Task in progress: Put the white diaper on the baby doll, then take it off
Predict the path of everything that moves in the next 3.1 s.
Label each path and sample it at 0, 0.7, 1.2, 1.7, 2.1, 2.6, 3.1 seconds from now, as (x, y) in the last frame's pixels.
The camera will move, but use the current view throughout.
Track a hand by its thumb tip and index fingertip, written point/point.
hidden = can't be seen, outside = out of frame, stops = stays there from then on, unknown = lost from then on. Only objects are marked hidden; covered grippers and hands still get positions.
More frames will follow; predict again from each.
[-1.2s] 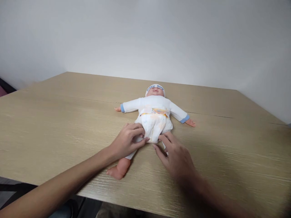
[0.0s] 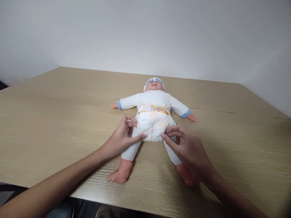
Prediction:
baby doll in white outfit: (154, 108) (154, 108) (154, 108) (154, 108) (154, 108) (154, 108) (200, 170)
white diaper with orange print: (153, 124) (152, 124) (153, 124) (152, 124) (153, 124) (154, 123) outside
left hand: (145, 134)/(135, 124) (144, 128)/(143, 128) (148, 131)/(148, 130) (143, 125)/(143, 128) (130, 125)/(132, 120) (135, 105)/(131, 98) (133, 165)/(108, 155)
right hand: (162, 134)/(166, 135) (156, 135)/(157, 137) (156, 133)/(156, 137) (160, 135)/(162, 136) (184, 139)/(180, 128) (172, 107)/(174, 100) (195, 127)/(189, 115)

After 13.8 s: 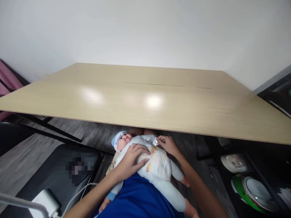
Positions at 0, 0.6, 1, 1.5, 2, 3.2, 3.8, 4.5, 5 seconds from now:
baby doll in white outfit: (145, 157) (145, 157) (144, 161) (143, 160) (135, 164) (137, 172) (135, 171) (125, 181) (154, 137)
white diaper with orange print: (157, 166) (161, 171) (175, 183) (178, 190) hidden hidden (154, 136) (154, 136) hidden
left hand: (148, 160)/(150, 155) (145, 167)/(146, 167) (167, 173)/(168, 162) (173, 165)/(171, 158) (165, 177)/(167, 170) (171, 200)/(167, 186) (169, 200)/(178, 187) (116, 184)/(114, 157) (129, 124)/(127, 118)
right hand: (156, 139)/(156, 144) (155, 152)/(159, 159) (171, 176)/(175, 180) (167, 184)/(167, 180) unknown

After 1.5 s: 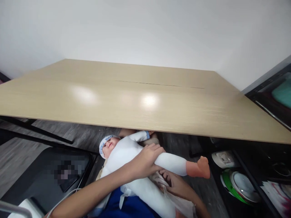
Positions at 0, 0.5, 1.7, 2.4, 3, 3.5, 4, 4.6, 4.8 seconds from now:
baby doll in white outfit: (133, 163) (122, 170) (127, 175) (124, 176) (109, 191) (146, 140) (145, 116) (146, 92) (147, 88)
white diaper with orange print: (169, 191) hidden hidden (144, 138) (144, 138) hidden hidden hidden hidden
left hand: (164, 166)/(163, 159) (156, 180)/(158, 172) (162, 201)/(159, 187) (159, 202)/(168, 188) (105, 189)/(103, 161) (119, 125)/(118, 119) (124, 103)/(118, 103) (130, 82)/(126, 83) (131, 80)/(126, 78)

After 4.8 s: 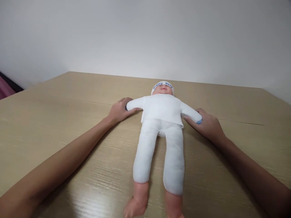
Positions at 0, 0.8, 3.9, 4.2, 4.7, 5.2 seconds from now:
baby doll in white outfit: (162, 119) (162, 118) (167, 142) stops
left hand: (139, 109)/(133, 104) (127, 112)/(124, 104) unknown

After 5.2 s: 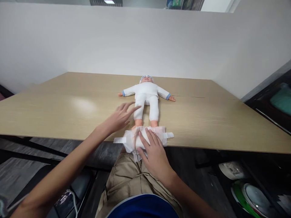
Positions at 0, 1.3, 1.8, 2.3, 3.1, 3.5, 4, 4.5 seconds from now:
baby doll in white outfit: (147, 94) (149, 87) (146, 85) (144, 88) (145, 90) stops
white diaper with orange print: (141, 141) (145, 126) (144, 116) (142, 102) (142, 102) (143, 104) (146, 92) (146, 95)
left hand: (128, 118)/(140, 107) (154, 88)/(157, 79) (153, 87)/(157, 80) (149, 102)/(155, 94) (128, 114)/(138, 113) (136, 119)/(139, 114) (141, 84)/(139, 88) (140, 87)/(137, 93)
right hand: (139, 147)/(138, 132) (141, 114)/(141, 106) unknown

